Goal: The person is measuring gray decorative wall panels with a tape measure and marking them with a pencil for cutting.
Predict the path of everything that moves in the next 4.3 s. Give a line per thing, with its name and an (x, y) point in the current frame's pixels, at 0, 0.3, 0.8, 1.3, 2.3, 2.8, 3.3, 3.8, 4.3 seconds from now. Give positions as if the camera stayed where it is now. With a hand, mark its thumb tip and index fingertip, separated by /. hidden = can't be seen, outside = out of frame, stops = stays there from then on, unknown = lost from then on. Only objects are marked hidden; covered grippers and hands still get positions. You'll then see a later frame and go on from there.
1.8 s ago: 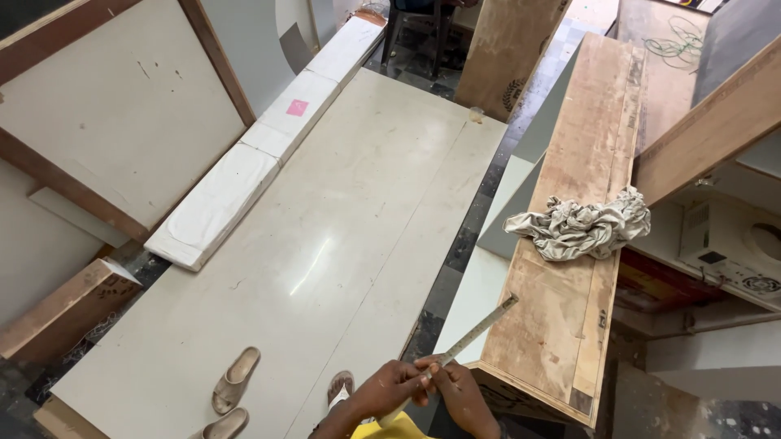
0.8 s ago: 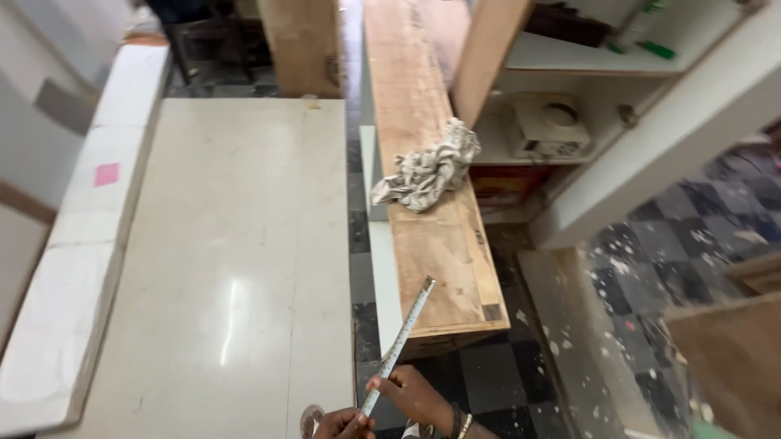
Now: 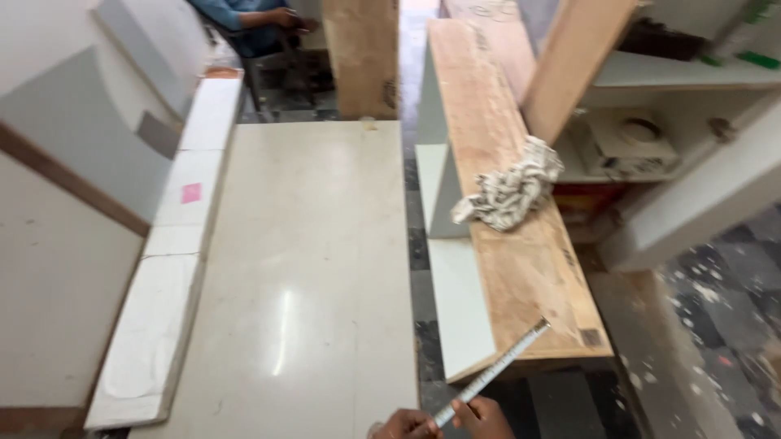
tape measure: (486, 378) (485, 373) (574, 355) (666, 428) outside outside outside (745, 26) outside
left hand: (429, 413)/(428, 428) (447, 424)/(448, 438) (517, 408)/(515, 419) outside (776, 302)/(776, 316) outside outside (756, 45)/(760, 55) (727, 4)/(732, 10)
right hand: (456, 398)/(459, 415) (467, 415)/(468, 418) (518, 394)/(519, 406) outside unknown

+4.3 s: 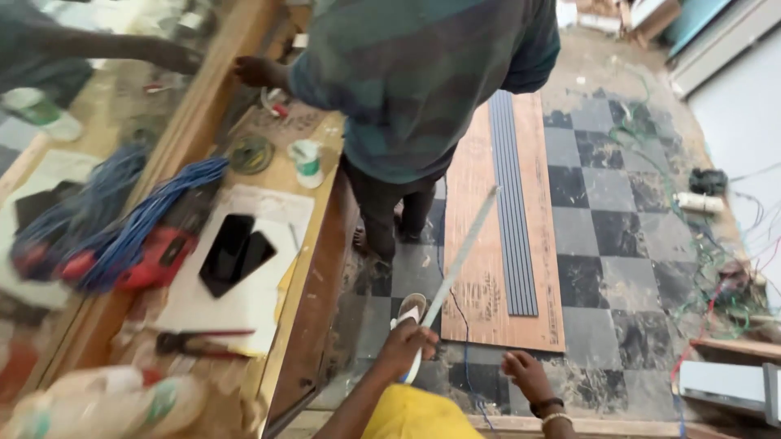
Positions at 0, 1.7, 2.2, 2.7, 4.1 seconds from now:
tape measure: (448, 283) (581, 228) (549, 201) (554, 138) (528, 73)
left hand: (424, 332)/(432, 341) (577, 235)/(574, 246) (549, 221)/(551, 231) (555, 154)/(559, 161) (550, 82)/(554, 85)

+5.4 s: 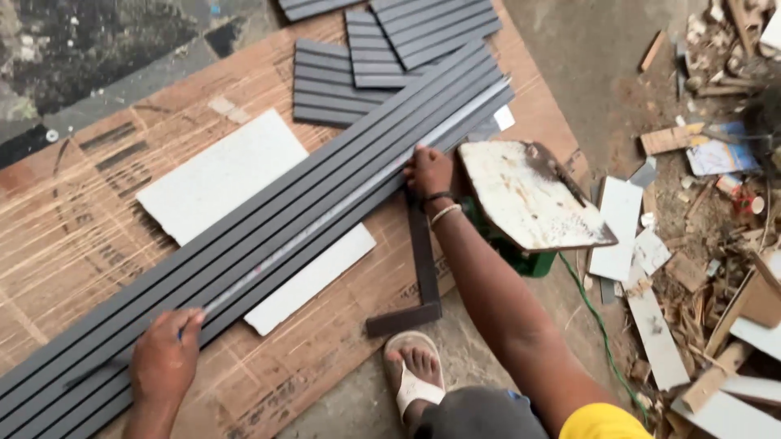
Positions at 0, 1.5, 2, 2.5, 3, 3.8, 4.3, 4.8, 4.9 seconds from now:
tape measure: (320, 224) (310, 208) (235, 229) (227, 238) (229, 234) (185, 256) (142, 302) (132, 308) (131, 310)
left hand: (196, 314)/(193, 310) (145, 300)/(143, 302) outside outside outside outside outside outside outside
right hand: (423, 141)/(415, 154) (435, 143)/(442, 142) (425, 143)/(437, 118) (440, 120)/(441, 123) (438, 126)/(437, 121) unknown

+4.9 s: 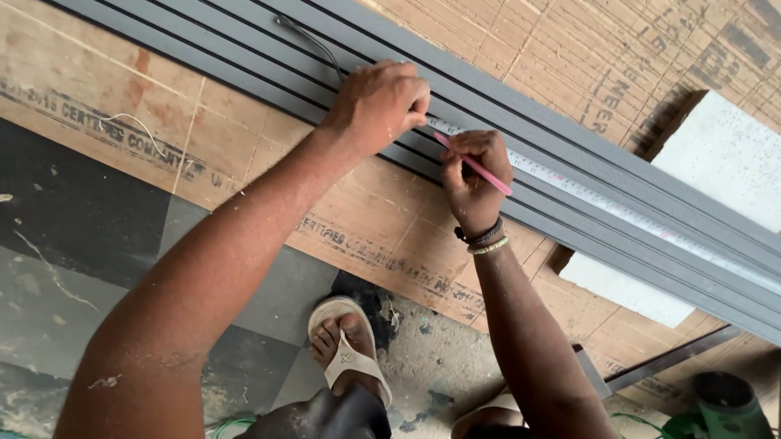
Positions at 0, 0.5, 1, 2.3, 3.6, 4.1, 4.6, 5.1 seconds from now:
tape measure: (555, 179) (555, 177) (579, 189) (578, 183) (585, 185) (589, 190) (540, 219) (537, 216)
pink pencil: (473, 163) (475, 162) (484, 164) (496, 161) (499, 159) (505, 170) (695, 250) (664, 328)
left hand: (423, 121)/(411, 109) (427, 123)/(414, 111) (429, 119)/(415, 109) (441, 119)/(426, 111) (447, 123)/(430, 115) (447, 130)/(430, 122) (406, 179)/(403, 171) (388, 189)/(378, 186)
right hand: (453, 146)/(461, 148) (455, 144)/(463, 149) (460, 144)/(464, 148) (474, 142)/(484, 149) (473, 147)/(484, 153) (484, 155)/(493, 161) (675, 254)/(676, 244) (657, 317)/(628, 324)

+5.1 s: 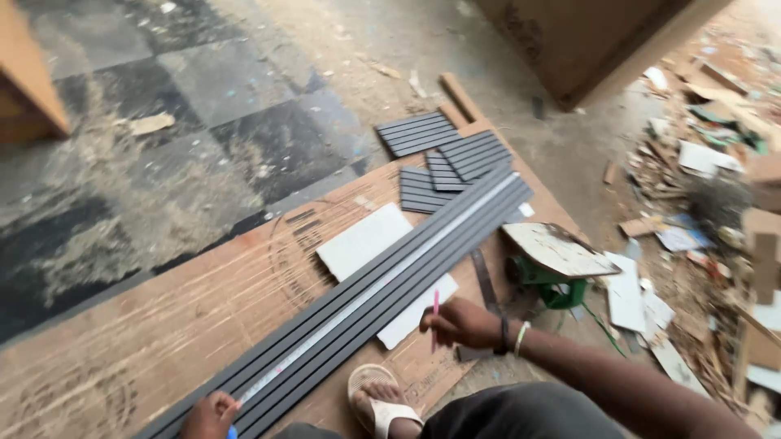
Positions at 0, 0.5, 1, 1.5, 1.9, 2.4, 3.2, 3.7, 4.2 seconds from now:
tape measure: (360, 300) (356, 302) (338, 315) (335, 311) (335, 314) (335, 314) (336, 314) (345, 314) (358, 366)
pink pencil: (436, 317) (288, 365) (266, 372) (265, 372) (268, 372) (268, 370) (270, 368) (326, 348) (453, 302)
left hand: (242, 398)/(232, 404) (220, 382)/(208, 384) (217, 378)/(199, 384) (218, 379)/(200, 385) (219, 379)/(202, 385) (221, 378)/(203, 385) (225, 375)/(207, 382) (230, 379)/(213, 383) (329, 409)/(319, 400)
right hand: (423, 318)/(426, 331) (270, 378)/(270, 375) (246, 378)/(242, 375) (246, 380)/(241, 377) (248, 380)/(244, 378) (250, 377)/(246, 376) (253, 374)/(248, 372) (305, 351)/(294, 352) (428, 312)/(420, 306)

